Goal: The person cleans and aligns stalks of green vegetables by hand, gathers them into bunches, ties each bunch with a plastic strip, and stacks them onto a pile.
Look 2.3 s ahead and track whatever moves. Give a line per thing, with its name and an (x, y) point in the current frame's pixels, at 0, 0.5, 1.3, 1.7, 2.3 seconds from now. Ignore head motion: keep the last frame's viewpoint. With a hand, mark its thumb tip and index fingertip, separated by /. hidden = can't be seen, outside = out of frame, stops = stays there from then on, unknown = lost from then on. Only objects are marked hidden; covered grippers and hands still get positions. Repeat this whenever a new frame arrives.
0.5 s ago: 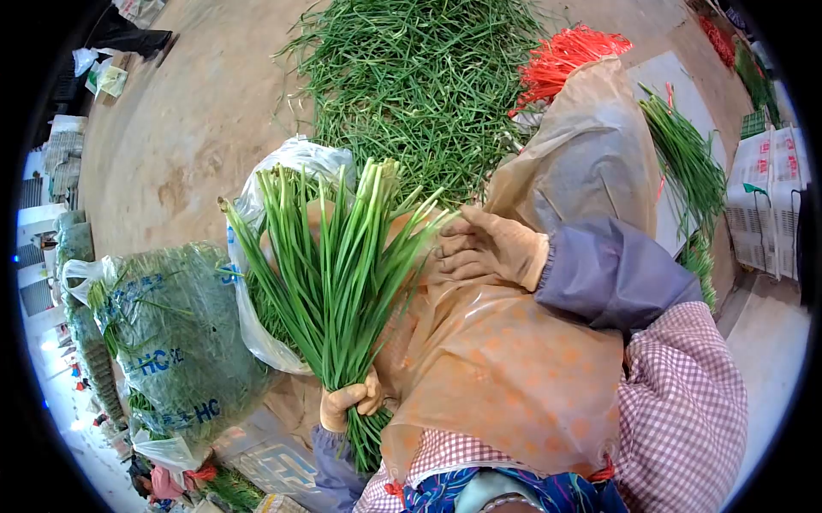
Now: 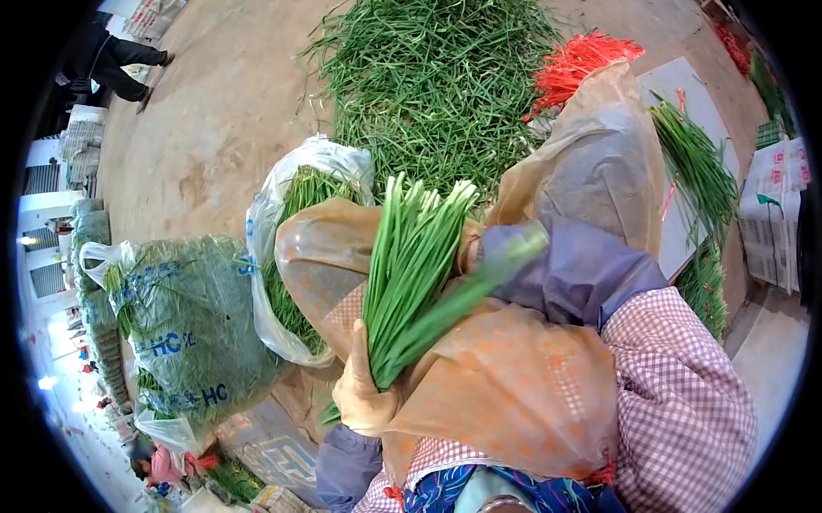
bunch of green vegetable stalks: (408, 289) (414, 277) (463, 266) (467, 270) (450, 267)
left hand: (404, 360)/(352, 325) (390, 365)/(355, 327) (449, 300)/(450, 233) (464, 307)/(469, 255) (455, 294)/(455, 250)
right hand: (435, 202)/(424, 216) (414, 188)/(373, 199) (451, 146)/(391, 178) (461, 94)/(458, 104) outside/(505, 6)

